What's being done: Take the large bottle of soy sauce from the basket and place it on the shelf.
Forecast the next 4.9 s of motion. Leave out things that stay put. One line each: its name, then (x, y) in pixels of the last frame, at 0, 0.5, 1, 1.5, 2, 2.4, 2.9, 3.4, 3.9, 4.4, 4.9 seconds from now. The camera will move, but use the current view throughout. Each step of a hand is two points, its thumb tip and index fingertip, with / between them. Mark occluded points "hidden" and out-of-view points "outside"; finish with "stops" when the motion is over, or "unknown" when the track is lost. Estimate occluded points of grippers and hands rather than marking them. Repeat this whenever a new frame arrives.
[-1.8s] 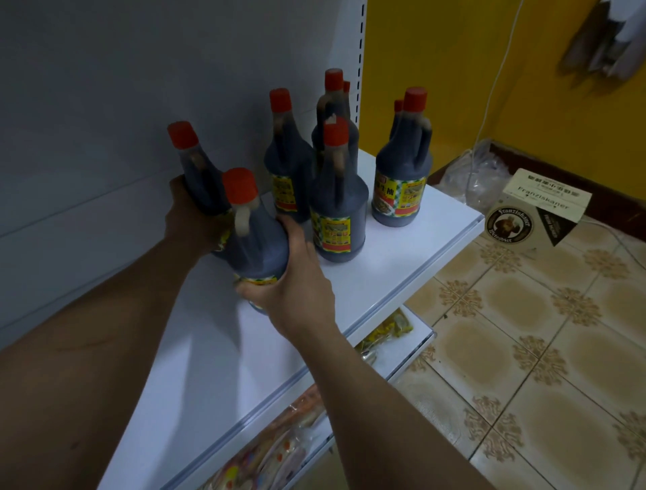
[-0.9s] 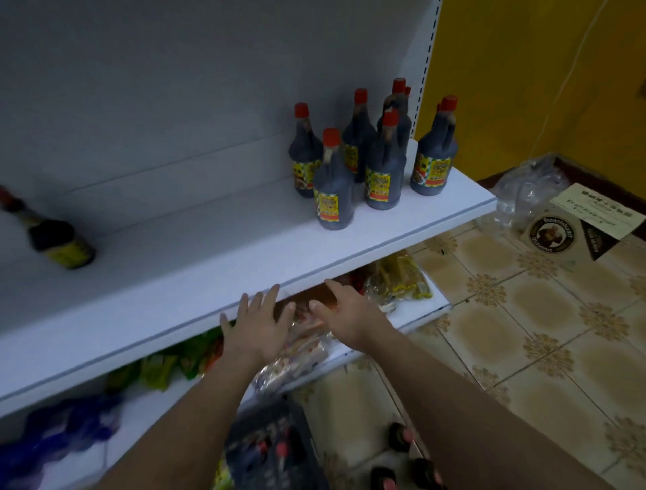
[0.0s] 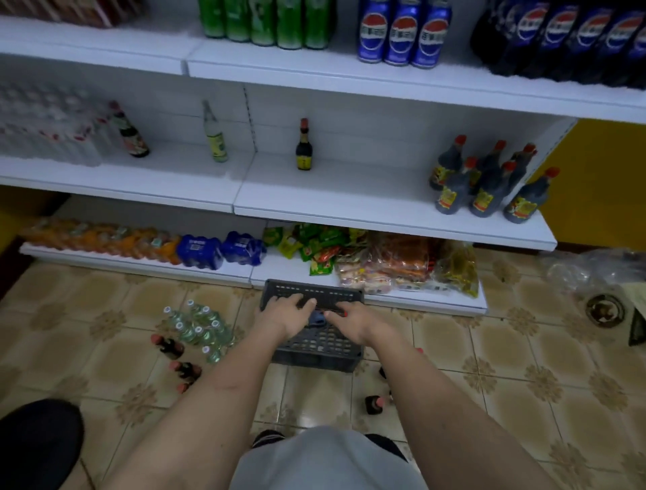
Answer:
large soy sauce bottle: (307, 318) (307, 318) (307, 318) (307, 318) (307, 318) (300, 318) (307, 310) (329, 278) (373, 208) (396, 181) (410, 169)
large soy sauce bottle: (343, 323) (343, 323) (343, 323) (343, 323) (343, 323) (344, 320) (343, 317) (361, 286) (406, 231) (416, 194) (420, 185)
left hand: (311, 298)/(297, 296) (258, 287)/(252, 290) (316, 281)/(306, 289) (326, 309)/(323, 310) (321, 327)/(322, 321) (318, 326)/(318, 325) (314, 300)/(308, 307) (334, 266)/(329, 269) (383, 190)/(374, 190) (406, 161)/(401, 165) (416, 149)/(416, 159)
right hand: (320, 310)/(333, 302) (262, 285)/(276, 290) (312, 293)/(315, 301) (338, 321)/(336, 327) (337, 322)/(335, 324) (339, 318)/(335, 321) (344, 309)/(339, 314) (367, 274)/(361, 281) (415, 207)/(413, 228) (429, 179)/(418, 187) (429, 168)/(419, 179)

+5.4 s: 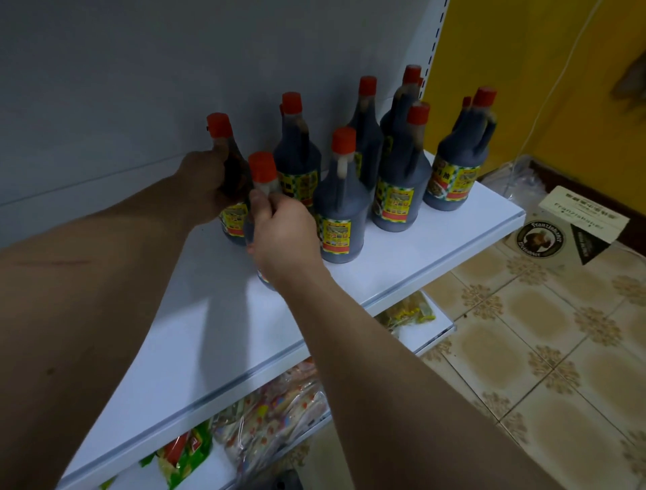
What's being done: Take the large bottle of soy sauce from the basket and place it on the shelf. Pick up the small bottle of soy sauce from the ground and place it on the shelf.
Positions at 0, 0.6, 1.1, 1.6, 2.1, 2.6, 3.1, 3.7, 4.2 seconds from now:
large soy sauce bottle: (262, 217) (272, 229) (277, 239) stops
left hand: (226, 137)/(242, 158) (145, 230)/(143, 245) unknown
right hand: (255, 188)/(253, 219) (240, 210)/(286, 205) unknown

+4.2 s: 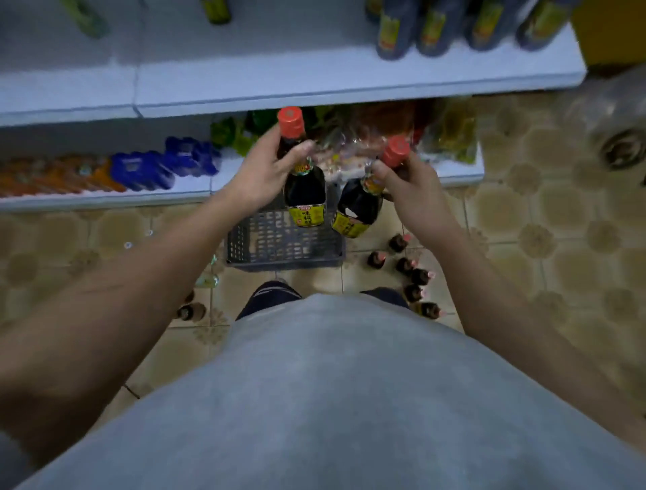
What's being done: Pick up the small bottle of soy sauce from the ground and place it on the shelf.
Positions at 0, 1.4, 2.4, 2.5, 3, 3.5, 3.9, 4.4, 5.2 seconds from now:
small soy sauce bottle: (303, 180) (155, 90) (203, 37) (207, 36) (196, 17) (199, 12) (192, 4) (195, 10) (195, 10)
small soy sauce bottle: (363, 197) (234, 72) (280, 45) (279, 44) outside outside stops
left hand: (307, 140)/(304, 142) (137, 23)/(135, 1) outside outside outside outside (199, 11)/(184, 25) (283, 102)/(284, 114) (379, 225)/(387, 232)
right hand: (373, 160)/(371, 161) outside outside outside outside outside outside (284, 78)/(291, 84) (415, 209)/(421, 217)

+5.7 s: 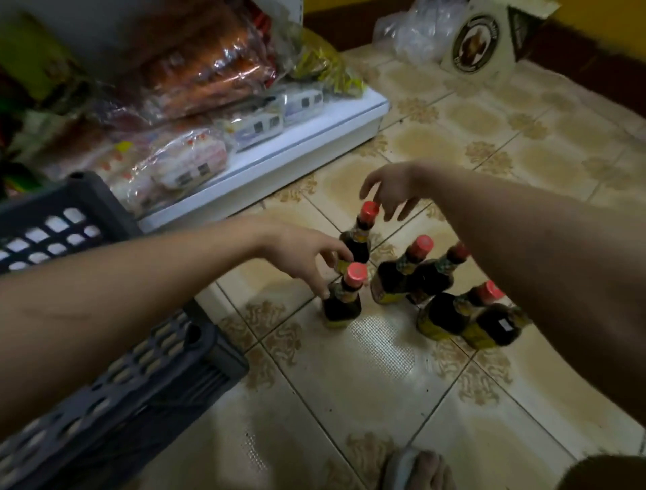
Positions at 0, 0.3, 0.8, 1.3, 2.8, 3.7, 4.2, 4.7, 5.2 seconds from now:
small soy sauce bottle: (343, 298) (343, 301) (344, 301) (336, 274) hidden hidden hidden hidden hidden
small soy sauce bottle: (356, 240) (359, 235) (356, 237) (348, 195) hidden hidden hidden outside outside
left hand: (332, 293)/(355, 258) (362, 300)/(368, 274) (360, 303)/(361, 274) (351, 251)/(343, 223) unknown
right hand: (387, 209)/(363, 199) (360, 234)/(362, 216) (348, 237)/(361, 221) (332, 199)/(336, 192) unknown

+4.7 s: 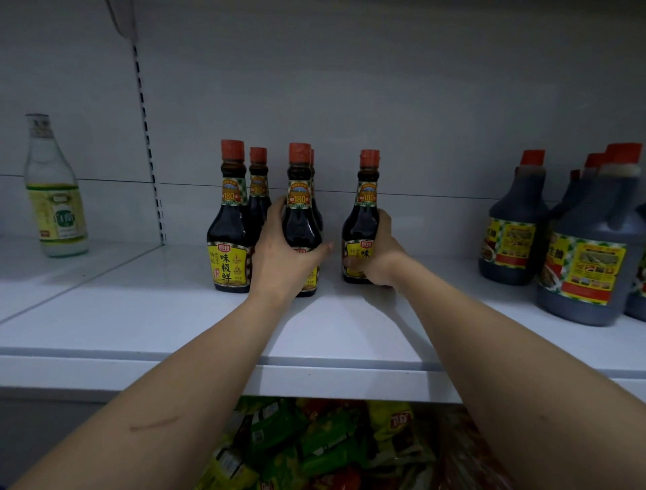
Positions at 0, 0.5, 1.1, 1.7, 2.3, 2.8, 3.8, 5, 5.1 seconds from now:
small soy sauce bottle: hidden hidden hidden hidden hidden hidden hidden outside (609, 286)
left hand: (330, 242)/(290, 196) (335, 243)/(288, 192) (342, 249)/(311, 183) outside unknown
right hand: (342, 258)/(372, 209) (336, 249)/(376, 202) (346, 276)/(384, 212) outside outside unknown

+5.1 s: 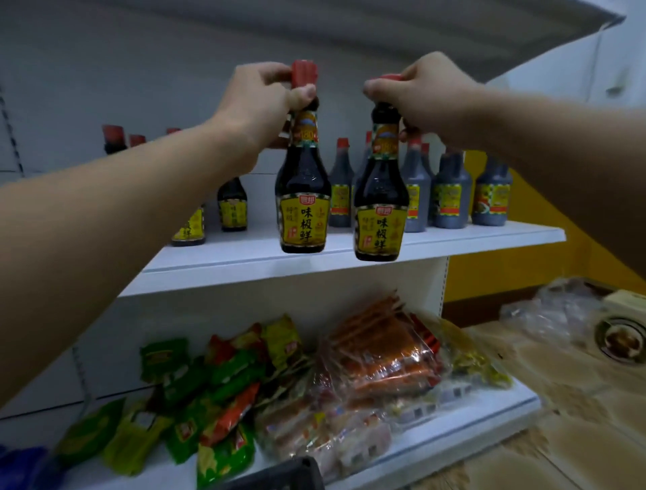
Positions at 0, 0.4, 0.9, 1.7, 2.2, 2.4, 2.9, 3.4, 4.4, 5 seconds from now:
small soy sauce bottle: (303, 174) (254, 192) (250, 199) (243, 194) (241, 193) (241, 193) (241, 193) (242, 193) hidden hidden
small soy sauce bottle: (382, 184) (323, 186) (300, 198) (294, 196) (283, 191) (279, 190) (273, 189) (274, 186) hidden hidden
left hand: (313, 87)/(307, 74) (261, 127)/(255, 113) (274, 188)/(241, 144) (252, 196)/(230, 172) (252, 231)/(228, 178) (255, 230)/(228, 178) (255, 231)/(229, 176) (258, 231)/(228, 181) (490, 460)/(482, 413) outside
right hand: (363, 81)/(380, 110) (297, 102)/(316, 118) (285, 124)/(295, 139) (281, 226)/(304, 186) (271, 216)/(294, 192) (268, 214)/(291, 189) (264, 211)/(285, 186) (276, 196)/(294, 181) (519, 444)/(516, 422) outside

